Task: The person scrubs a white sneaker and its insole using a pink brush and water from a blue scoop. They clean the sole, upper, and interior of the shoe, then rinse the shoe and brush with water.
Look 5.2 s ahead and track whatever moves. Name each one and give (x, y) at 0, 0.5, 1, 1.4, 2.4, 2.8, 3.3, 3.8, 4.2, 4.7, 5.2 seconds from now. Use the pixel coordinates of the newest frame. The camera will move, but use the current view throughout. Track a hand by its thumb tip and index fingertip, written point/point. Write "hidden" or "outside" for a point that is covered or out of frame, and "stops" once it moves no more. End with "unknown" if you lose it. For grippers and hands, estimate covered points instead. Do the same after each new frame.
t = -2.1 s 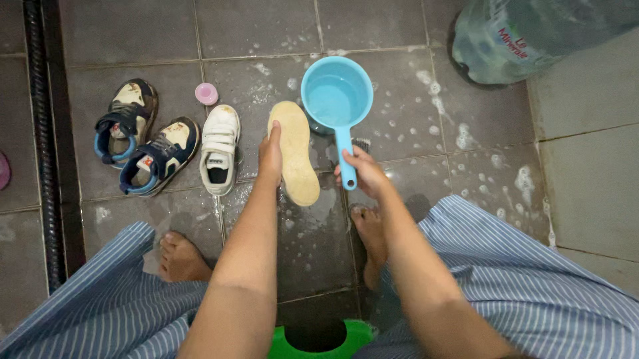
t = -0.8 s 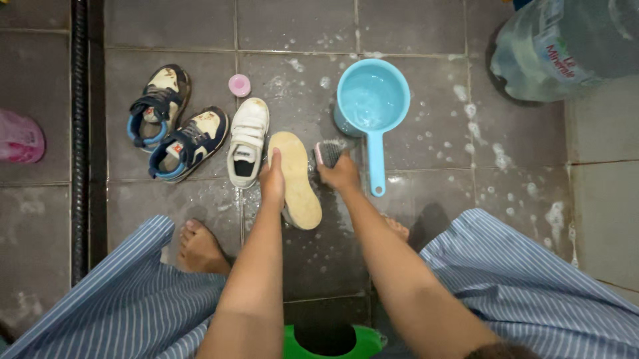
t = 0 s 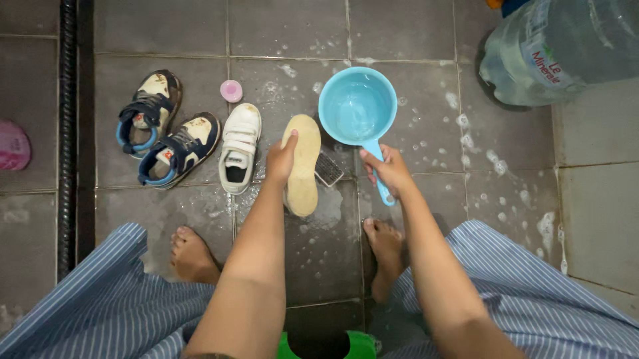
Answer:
white sneaker with black stripes: (302, 165) (309, 155) (301, 153) (283, 153) (293, 143) (301, 142) (309, 142) (313, 123) (315, 114) (309, 109) (297, 100)
blue water scoop: (357, 111) (361, 112) (399, 108) (400, 114) stops
pink scrub brush: (327, 170) (327, 170) (327, 170) (323, 162) (303, 118) (311, 119) (341, 121) (355, 119) (361, 117) (355, 125) (366, 127)
left hand: (295, 132)/(295, 143) (324, 145)/(299, 125) (289, 123)/(287, 123) (252, 125)/(260, 124) (271, 104)/(272, 107) (280, 105)/(281, 102) (290, 104)/(289, 103) (313, 130)/(300, 124) (307, 116)/(299, 98) (293, 99)/(285, 78) (260, 93)/(261, 72)
right hand: (361, 152)/(367, 158) (365, 158)/(370, 162) (383, 145)/(390, 153) (320, 175)/(338, 161) (296, 127)/(312, 93) (303, 129)/(314, 88) (321, 126)/(336, 88) (339, 122)/(358, 86) (350, 109)/(370, 77) (349, 112)/(364, 87) (353, 116)/(372, 94)

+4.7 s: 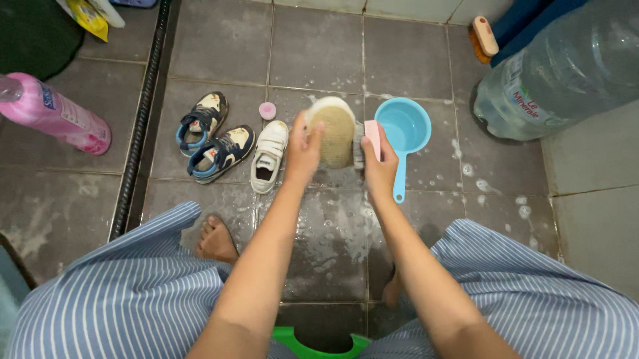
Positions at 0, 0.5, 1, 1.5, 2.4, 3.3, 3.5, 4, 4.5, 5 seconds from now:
white sneaker with black stripes: (332, 133) (324, 125) (319, 126) (340, 128) (322, 129) (319, 143) (318, 144) (314, 146) (317, 149) (320, 152)
pink scrub brush: (368, 143) (378, 147) (383, 142) (408, 123) (340, 129) (360, 126) (343, 144) (339, 154) (344, 148) (365, 127)
left hand: (321, 124)/(316, 109) (297, 116)/(299, 104) (283, 123)/(285, 108) (305, 151)/(300, 128) (339, 157)/(298, 106) (328, 168)/(304, 114) (326, 170)/(304, 116) (317, 175)/(304, 119) (321, 174)/(307, 117) (325, 176)/(311, 122)
right hand: (364, 137)/(377, 120) (367, 142)/(384, 127) (376, 138)/(397, 127) (422, 120)/(396, 109) (336, 146)/(345, 99) (347, 142)/(356, 108) (340, 155)/(342, 121) (332, 167)/(332, 136) (337, 162)/(342, 130) (348, 140)/(362, 109)

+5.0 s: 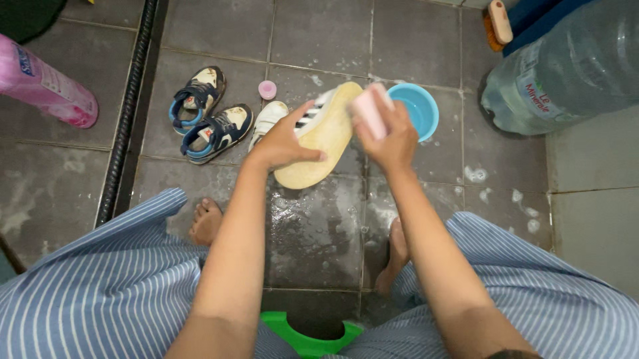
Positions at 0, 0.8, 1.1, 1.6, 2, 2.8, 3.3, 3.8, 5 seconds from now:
white sneaker with black stripes: (319, 136) (316, 124) (318, 119) (323, 122) (333, 138) (330, 138) (331, 142) (340, 145) (320, 160)
pink scrub brush: (370, 112) (339, 137) (309, 170) (331, 144) (369, 117) (367, 116) (384, 98) (399, 99) (349, 122)
left hand: (324, 161)/(312, 102) (317, 138)/(299, 97) (307, 111)/(294, 96) (305, 117)/(306, 103) (318, 125)/(323, 110) (314, 127)/(321, 109) (315, 131)/(324, 111) (320, 140)/(328, 120) (337, 149)/(325, 120)
right hand: (351, 124)/(368, 92) (328, 146)/(339, 110) (306, 189)/(301, 157) (320, 155)/(332, 121) (351, 125)/(371, 94) (357, 120)/(377, 89) (372, 103)/(394, 75) (385, 96)/(414, 73) (339, 141)/(349, 99)

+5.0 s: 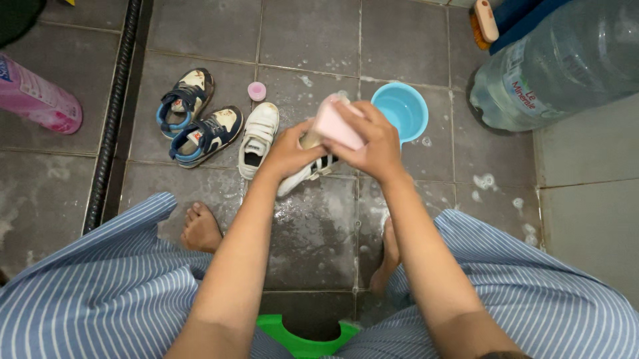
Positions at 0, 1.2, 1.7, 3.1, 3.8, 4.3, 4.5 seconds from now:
white sneaker with black stripes: (312, 162) (294, 114) (286, 122) (297, 135) (310, 148) (304, 146) (310, 154)
pink scrub brush: (338, 124) (310, 147) (379, 122) (330, 164) (353, 131) (384, 115) (353, 119)
left hand: (328, 151)/(315, 121) (269, 108)/(295, 106) (254, 112)/(278, 100) (270, 110)/(298, 111) (309, 128)/(285, 100) (292, 104)/(282, 93) (299, 123)/(304, 122)
right hand: (330, 143)/(338, 100) (301, 165)/(298, 124) (365, 136)/(383, 103) (336, 190)/(322, 152) (340, 151)/(355, 103) (364, 122)/(390, 90) (348, 129)/(365, 94)

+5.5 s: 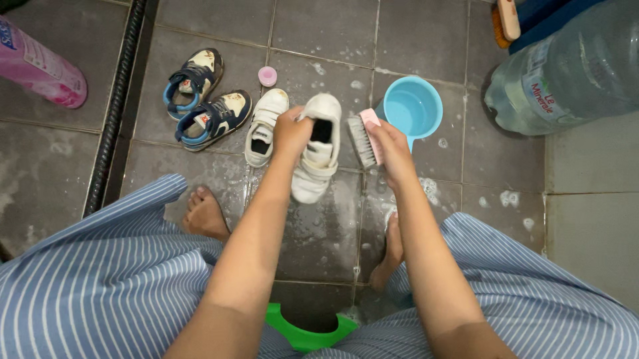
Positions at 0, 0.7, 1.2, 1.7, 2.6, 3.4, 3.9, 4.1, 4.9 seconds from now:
white sneaker with black stripes: (316, 150) (314, 155) (327, 151) (333, 150) (324, 127) (314, 112) (307, 106) (300, 103) (284, 94)
pink scrub brush: (365, 138) (353, 166) (355, 183) (350, 187) (349, 165) (357, 131) (350, 141) (365, 130) (339, 138)
left hand: (312, 115)/(313, 108) (309, 123)/(287, 111) (340, 135)/(327, 118) (344, 135)/(321, 120) (324, 106)/(298, 100) (286, 88)/(319, 86) (279, 82)/(310, 79) (268, 81)/(301, 77) (254, 95)/(279, 74)
right hand: (371, 126)/(363, 120) (354, 162)/(335, 132) (334, 175)/(339, 139) (329, 172)/(338, 138) (341, 177)/(347, 143) (344, 142)/(363, 103) (333, 158)/(345, 114) (342, 147)/(360, 101) (322, 148)/(347, 101)

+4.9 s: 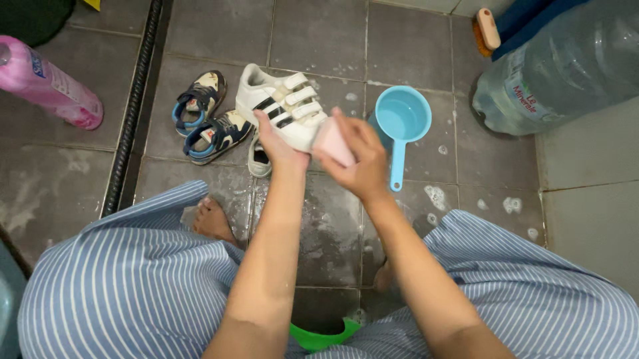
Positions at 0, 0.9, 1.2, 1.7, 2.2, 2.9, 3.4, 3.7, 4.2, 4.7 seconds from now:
white sneaker with black stripes: (283, 110) (314, 129) (328, 129) (331, 138) (321, 134) (300, 124) (294, 113) (287, 114) stops
pink scrub brush: (333, 143) (355, 143) (365, 134) (384, 116) (363, 107) (327, 143) (353, 131) (365, 134) (361, 161) (366, 161)
left hand: (255, 112)/(278, 93) (288, 111)/(316, 111) (308, 114)/(320, 118) (322, 136)/(334, 136) (305, 125)/(326, 131) (293, 113)/(314, 118) (307, 108)/(280, 99) (294, 108)/(276, 100) (300, 111)/(282, 101) (295, 109)/(276, 99)
right hand: (318, 153)/(338, 110) (346, 145)/(365, 112) (360, 129)/(374, 103) (367, 117)/(395, 90) (347, 113)/(365, 89) (318, 160)/(329, 126) (338, 141)/(357, 114) (356, 133)/(379, 117) (373, 141)/(342, 134) (382, 141)/(345, 136)

